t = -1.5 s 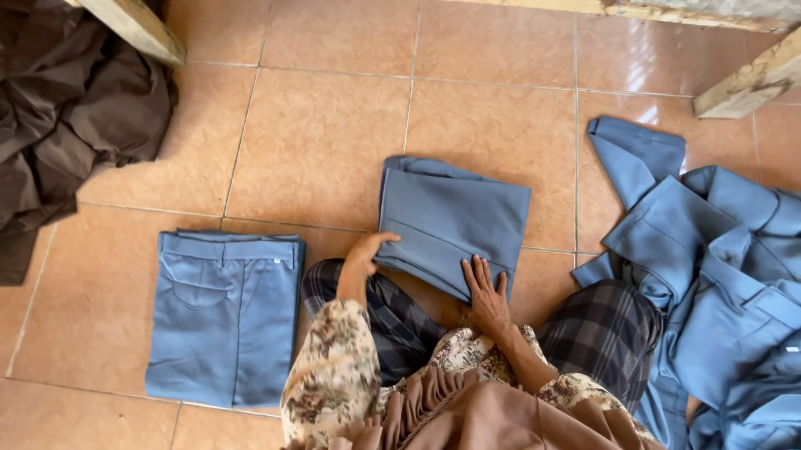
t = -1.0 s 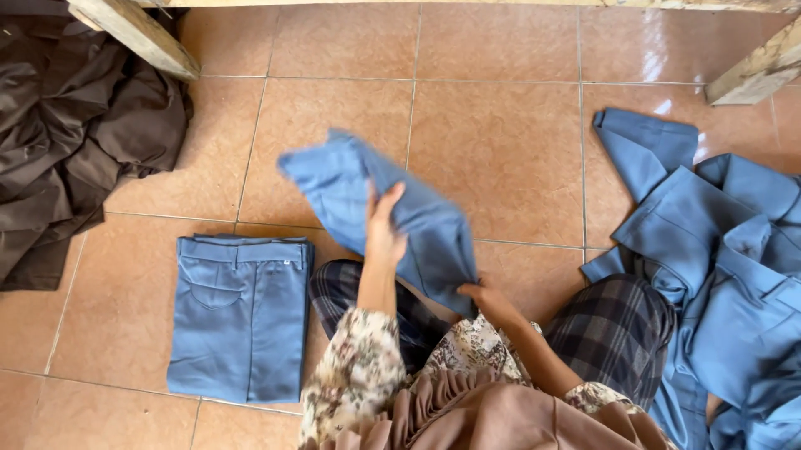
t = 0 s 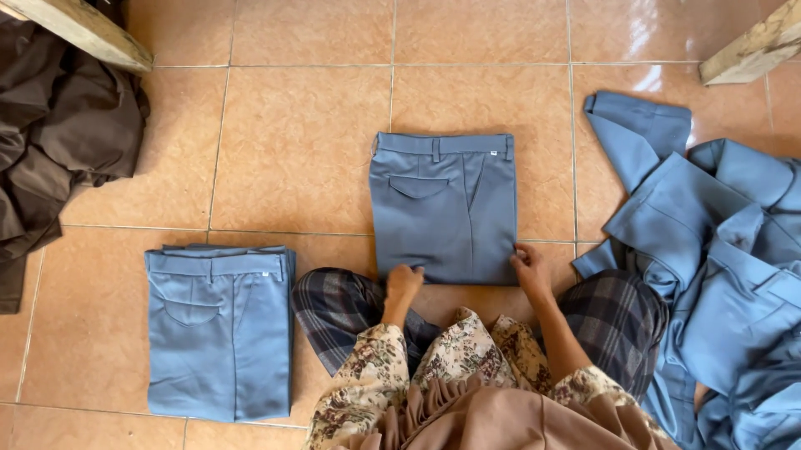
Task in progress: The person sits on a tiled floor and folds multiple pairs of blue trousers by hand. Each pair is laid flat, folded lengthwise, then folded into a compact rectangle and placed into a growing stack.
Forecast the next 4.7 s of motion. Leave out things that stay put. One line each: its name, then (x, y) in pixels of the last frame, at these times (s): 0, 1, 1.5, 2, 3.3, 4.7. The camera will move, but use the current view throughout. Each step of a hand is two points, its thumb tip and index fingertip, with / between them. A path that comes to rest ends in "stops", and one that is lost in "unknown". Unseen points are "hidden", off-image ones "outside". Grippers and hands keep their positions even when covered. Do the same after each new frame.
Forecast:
blue trousers: (444, 209) (451, 208) (449, 209) (450, 217) (150, 348) (173, 357)
left hand: (422, 265)/(413, 272) (386, 234)/(376, 237) (385, 241)/(370, 231) (465, 271)/(453, 282) (192, 419)/(181, 413) (215, 420)/(171, 433)
right hand: (510, 256)/(514, 244) (521, 218)/(522, 220) (516, 265)/(533, 250) (486, 283)/(494, 285) (214, 260)/(230, 227) (251, 292)/(234, 261)

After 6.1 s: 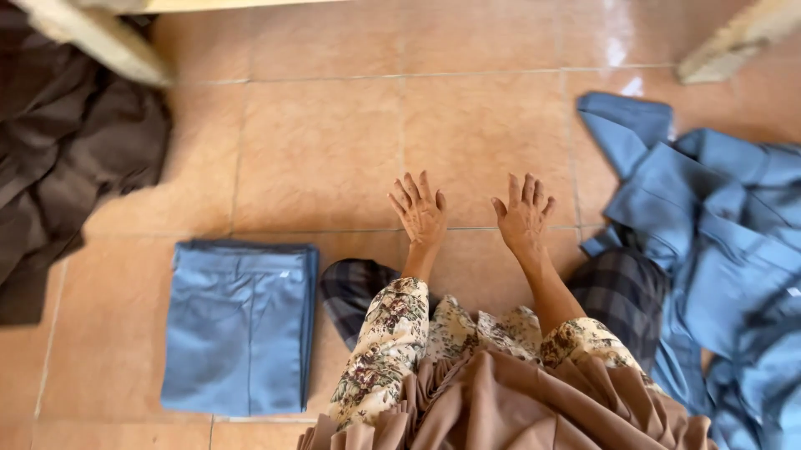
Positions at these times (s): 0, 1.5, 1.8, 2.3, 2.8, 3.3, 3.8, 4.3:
left hand: (439, 193)/(422, 172) (775, 425)/(798, 415) (765, 413)/(766, 362) (742, 314)/(739, 315) (767, 301)/(741, 264) outside/(800, 264) (761, 268)/(785, 263) (625, 148)/(641, 140)
right hand: (493, 201)/(512, 176) outside (800, 399)/outside outside outside outside (780, 311)/(789, 316) (700, 318)/(707, 310)

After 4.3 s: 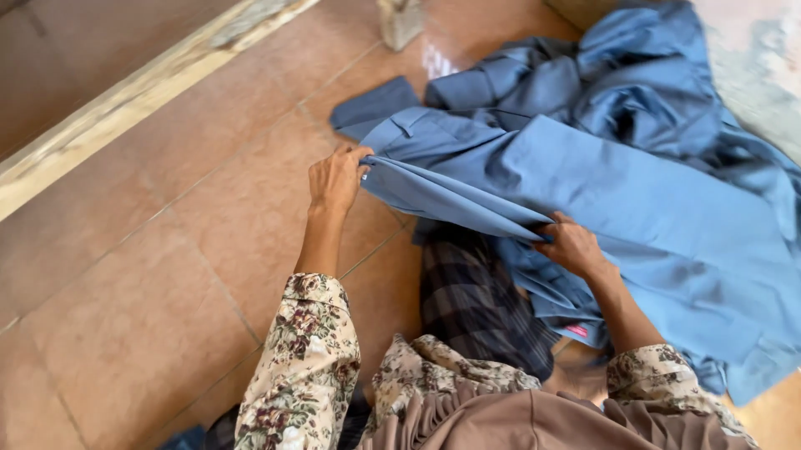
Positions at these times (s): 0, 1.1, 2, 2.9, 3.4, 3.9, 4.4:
blue trousers: (601, 194) (309, 179) (274, 264) (272, 288) (252, 311) (248, 314) (273, 310)
left hand: (366, 169)/(372, 155) (134, 246)/(125, 231) (88, 415)/(74, 416) (155, 397)/(181, 372) (162, 412)/(183, 423) (133, 422)/(166, 427) (150, 429)/(175, 427)
right hand: (535, 247)/(538, 234) (350, 136)/(360, 140) (266, 292)/(266, 290) (339, 304)/(336, 303) (381, 251)/(376, 242) (360, 222)/(363, 220) (423, 262)/(424, 254)

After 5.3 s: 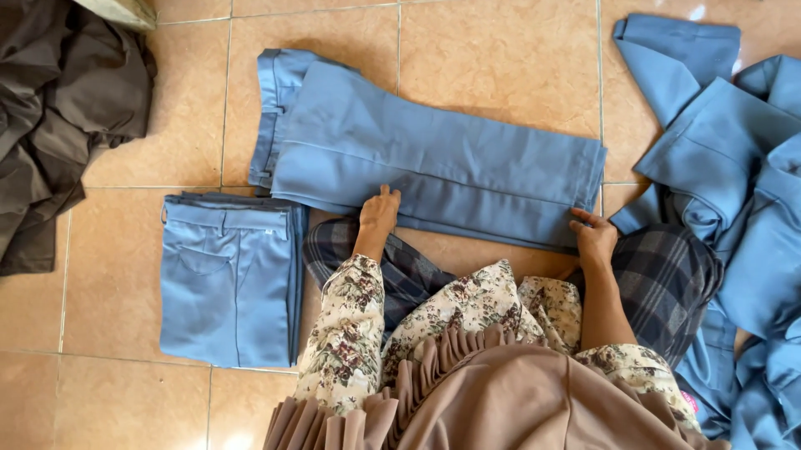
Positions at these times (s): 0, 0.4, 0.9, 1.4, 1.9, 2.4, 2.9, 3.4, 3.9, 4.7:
blue trousers: (423, 162) (425, 169) (425, 168) (430, 175) (430, 170) (427, 168) (428, 167) (422, 170) (478, 163) (424, 155)
left hand: (389, 212)/(393, 202) (392, 221)/(387, 215) (392, 223)/(394, 224) (395, 228)/(398, 231) (504, 196)/(505, 174) (494, 185)/(499, 159) (450, 184)/(438, 161) (450, 189)/(439, 173) (587, 214)/(580, 190) (433, 187)/(423, 167)
right hand: (571, 223)/(575, 210) (588, 219)/(591, 203) (596, 224)/(590, 210) (593, 233)/(587, 217) (510, 197)/(515, 175) (509, 193)/(515, 170) (573, 202)/(620, 185) (604, 182)/(605, 167) (695, 132)/(694, 115) (518, 181)/(522, 169)

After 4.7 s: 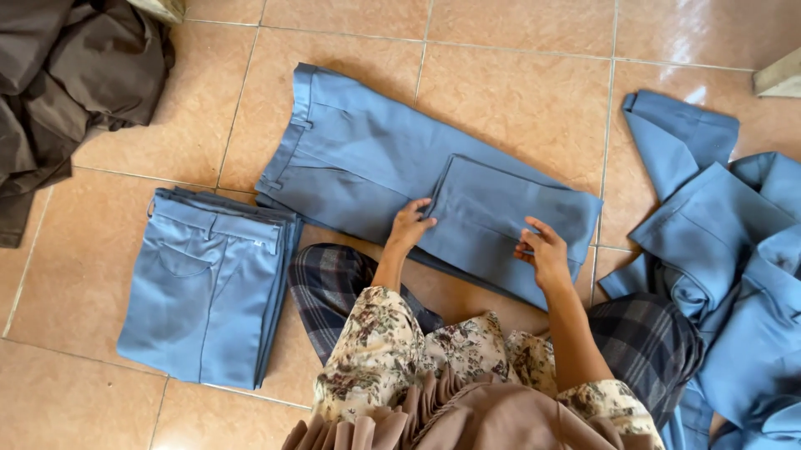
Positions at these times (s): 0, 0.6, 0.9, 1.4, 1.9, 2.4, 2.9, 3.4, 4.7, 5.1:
blue trousers: (432, 190) (420, 186) (424, 183) (420, 191) (423, 190) (453, 196) (498, 211) (488, 208) (485, 211) (484, 213)
left hand: (436, 222)/(428, 201) (489, 234)/(494, 210) (446, 210)/(435, 187) (439, 181)/(431, 159) (436, 231)/(428, 205) (461, 241)/(447, 219) (503, 223)/(513, 230) (418, 218)/(412, 210) (412, 257)/(393, 228) (467, 231)/(457, 206)
right hand: (522, 230)/(527, 219) (488, 224)/(502, 203) (568, 240)/(596, 229) (571, 209)/(592, 193) (569, 254)/(594, 243) (613, 250)/(616, 234) (555, 277)/(561, 212) (520, 248)/(525, 232) (529, 268)/(532, 244) (472, 234)/(479, 211)

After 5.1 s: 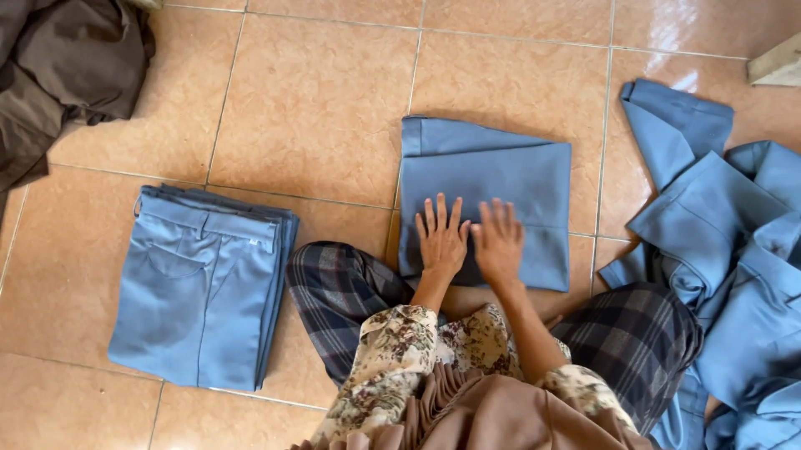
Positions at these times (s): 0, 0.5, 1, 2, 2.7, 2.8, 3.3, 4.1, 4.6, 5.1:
blue trousers: (484, 204) (479, 204) (478, 208) (480, 205) (478, 217) (464, 221) (447, 178) (475, 184) (468, 186) (455, 217)
left hand: (468, 223)/(457, 197) (450, 221)/(438, 199) (449, 222)/(440, 198) (432, 213)/(422, 191) (438, 235)/(414, 236) (424, 240)/(413, 229) (485, 154)/(462, 127) (403, 206)/(388, 212) (453, 242)/(427, 243) (425, 263)/(392, 239)
right hand: (473, 225)/(480, 202) (539, 223)/(565, 209) (530, 161)/(545, 136) (483, 276)/(502, 242) (485, 299)/(505, 245) (489, 295)/(497, 248) (486, 261)/(492, 247) (532, 256)/(532, 246) (496, 264)/(499, 255) (524, 199)/(527, 198)

